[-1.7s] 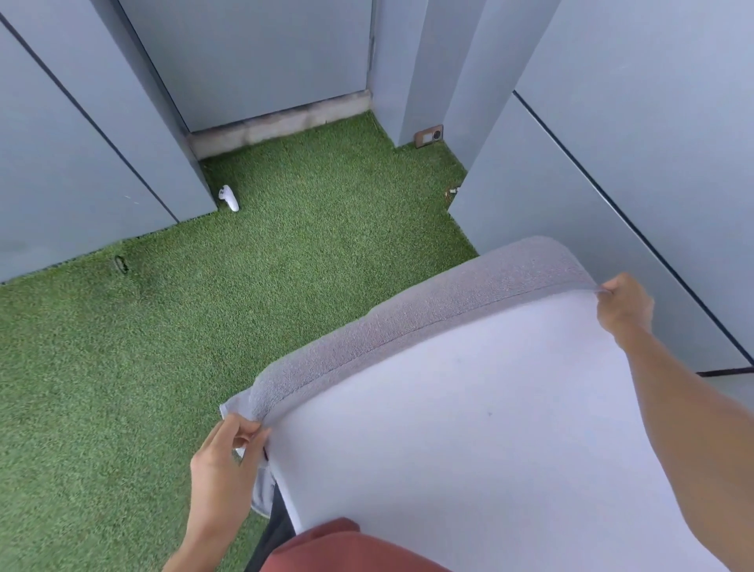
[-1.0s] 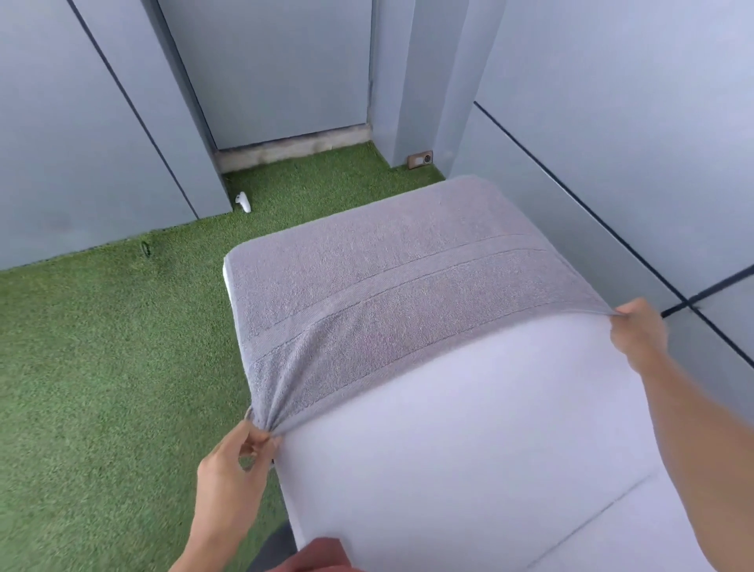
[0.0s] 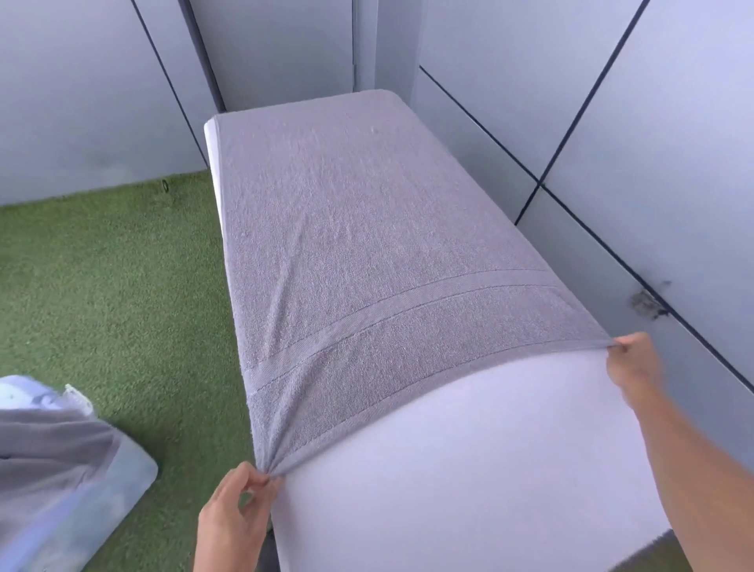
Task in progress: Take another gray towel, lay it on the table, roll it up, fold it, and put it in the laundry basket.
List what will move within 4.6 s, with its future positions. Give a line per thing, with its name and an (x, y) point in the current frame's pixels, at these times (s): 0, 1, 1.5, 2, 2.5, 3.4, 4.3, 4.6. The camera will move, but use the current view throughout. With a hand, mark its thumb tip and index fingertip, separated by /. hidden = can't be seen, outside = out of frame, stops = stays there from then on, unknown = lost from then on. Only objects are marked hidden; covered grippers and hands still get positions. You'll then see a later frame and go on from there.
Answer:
gray bath towel: (365, 242) (435, 314) (401, 297) (425, 263) (425, 263) (279, 131) (273, 132) (286, 142)
left hand: (277, 487)/(267, 500) outside outside/(344, 571) (143, 407)/(148, 391) (142, 198)/(152, 193) (214, 116)/(225, 118) (198, 138)/(204, 133) (187, 140)/(193, 136)
right hand: (619, 357)/(612, 357) (587, 498)/(573, 452) (496, 474)/(506, 470) (222, 395)/(241, 383) (204, 218)/(215, 215) (222, 151)/(218, 145) (206, 157)/(216, 153) (198, 143)/(199, 154)

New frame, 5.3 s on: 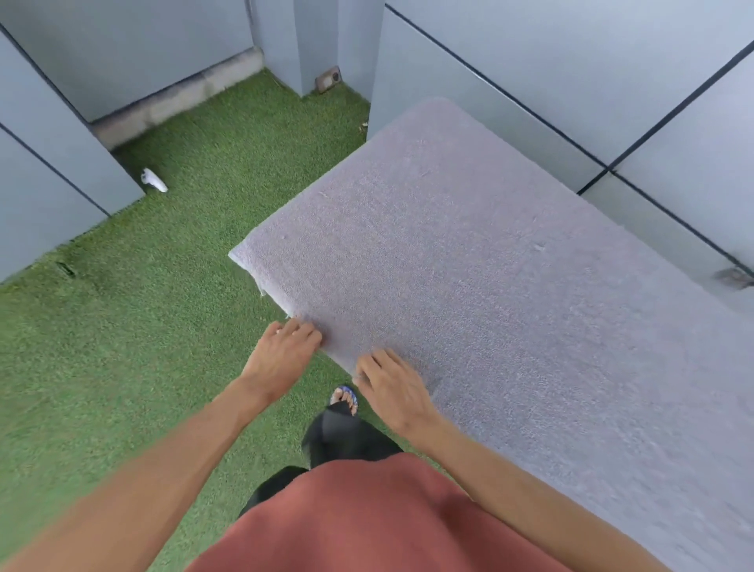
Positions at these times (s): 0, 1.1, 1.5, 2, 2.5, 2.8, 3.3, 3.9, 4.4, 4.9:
gray bath towel: (507, 318) (610, 420) (683, 472) outside outside outside outside outside outside outside
left hand: (290, 357)/(311, 347) (498, 561)/(525, 527) outside outside outside outside outside outside outside outside
right hand: (359, 381)/(365, 377) outside/(590, 570) outside outside outside outside outside outside outside outside

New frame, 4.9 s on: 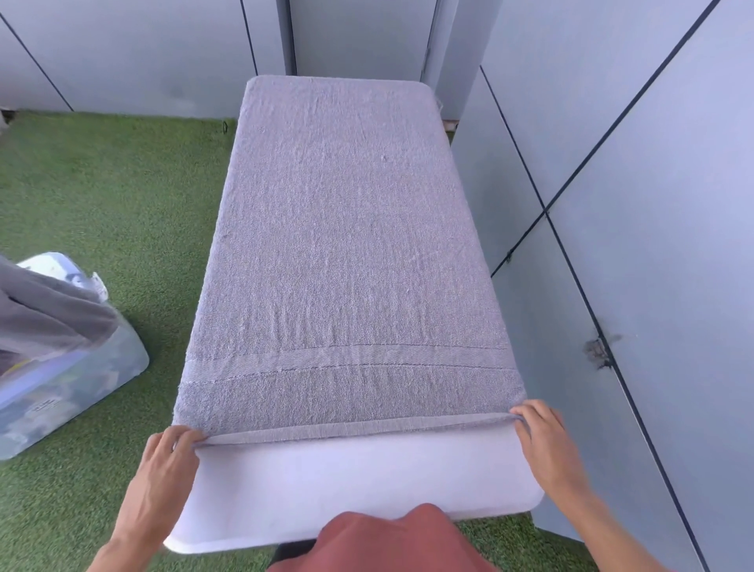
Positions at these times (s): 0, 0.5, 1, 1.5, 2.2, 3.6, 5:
left hand: (182, 470)/(196, 443) (182, 447)/(191, 444) (178, 479)/(190, 447) (179, 452)/(197, 445) (180, 464)/(191, 443) (187, 431)/(196, 417) (197, 460)/(204, 424)
right hand: (519, 426)/(513, 419) (525, 428)/(525, 425) (518, 443)/(513, 424) (527, 435)/(521, 434) (521, 429)/(511, 416) (521, 418)/(514, 409) (503, 425)/(505, 399)

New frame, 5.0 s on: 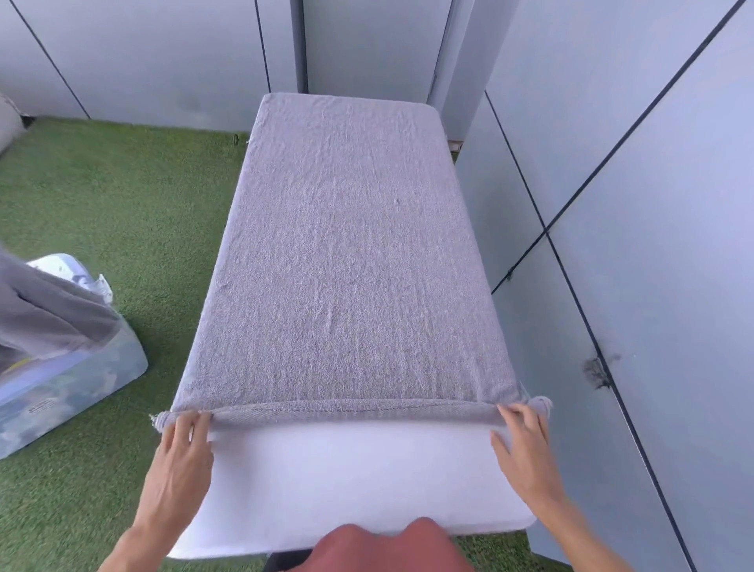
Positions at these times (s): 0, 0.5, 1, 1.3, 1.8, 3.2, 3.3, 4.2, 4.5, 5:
left hand: (194, 464)/(203, 428) (192, 426)/(206, 417) (204, 445)/(206, 408) (195, 426)/(204, 419) (191, 413)/(201, 409) (198, 413)/(211, 397) (190, 421)/(201, 409) (199, 408)/(215, 396) (205, 405)/(218, 399) (215, 424)/(219, 389)
right hand: (501, 441)/(503, 415) (511, 434)/(497, 423) (495, 431)/(496, 404) (512, 426)/(498, 411) (503, 418)/(500, 407) (508, 408)/(492, 387) (510, 420)/(492, 400) (498, 408)/(491, 393) (502, 418)/(492, 400) (486, 423)/(491, 393)

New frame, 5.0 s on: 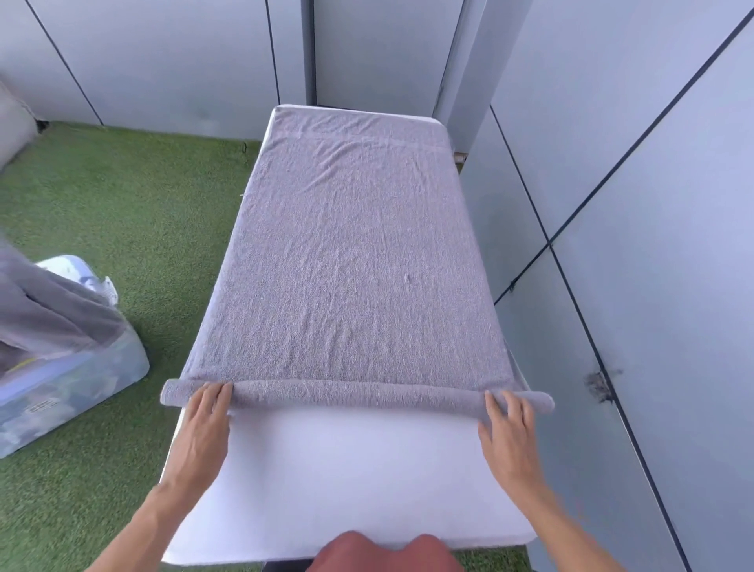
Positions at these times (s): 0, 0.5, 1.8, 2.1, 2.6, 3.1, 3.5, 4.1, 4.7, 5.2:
gray bath towel: (353, 271) (356, 281) (353, 289) (352, 282) (351, 288) (351, 286) (351, 297) (349, 293) (350, 296) (351, 313)
left hand: (216, 428)/(222, 393) (207, 403)/(216, 396) (226, 430)/(223, 405) (203, 411)/(226, 391) (221, 396)/(224, 394) (206, 404)/(229, 383) (207, 412)/(223, 392) (194, 415)/(218, 396) (223, 421)/(222, 393) (201, 414)/(226, 406)
right hand: (488, 435)/(493, 404) (496, 425)/(487, 403) (483, 450)/(495, 427) (493, 436)/(487, 410) (494, 424)/(500, 401) (489, 431)/(489, 401) (493, 416)/(496, 402) (486, 418)/(482, 403) (472, 434)/(485, 410) (493, 439)/(489, 434)

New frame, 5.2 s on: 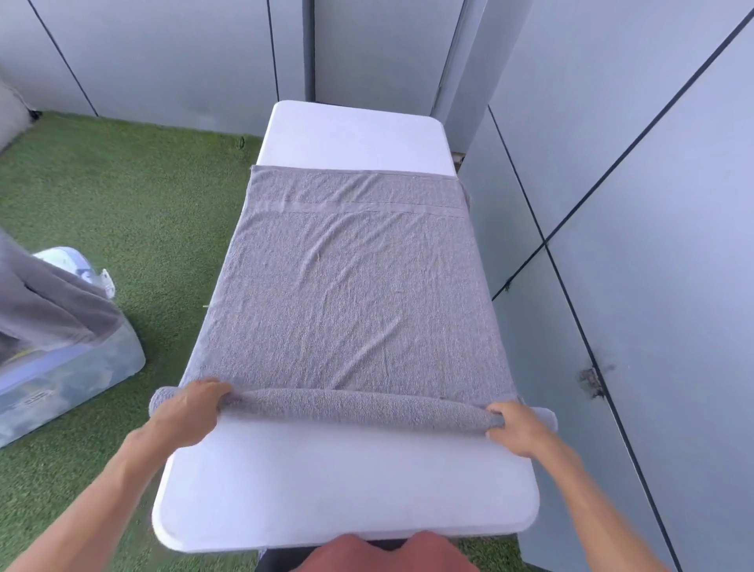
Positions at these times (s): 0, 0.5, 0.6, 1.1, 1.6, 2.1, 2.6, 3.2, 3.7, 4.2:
gray bath towel: (353, 307) (355, 300) (354, 297) (352, 308) (355, 301) (354, 307) (356, 303) (358, 319) (359, 310) (358, 331)
left hand: (206, 403)/(230, 396) (221, 422)/(226, 384) (222, 423)/(229, 379) (216, 396)/(231, 373) (231, 416)/(234, 371) (221, 385)/(233, 365) (230, 410)/(241, 370) (225, 389)/(242, 369) (239, 405)/(243, 367) (231, 395)/(247, 381)
right hand: (491, 431)/(487, 425) (475, 425)/(484, 395) (473, 420)/(481, 385) (480, 419)/(477, 397) (474, 416)/(473, 386) (482, 398)/(478, 375) (470, 400)/(471, 368) (476, 408)/(478, 379) (471, 402)/(474, 370) (473, 407)/(471, 383)

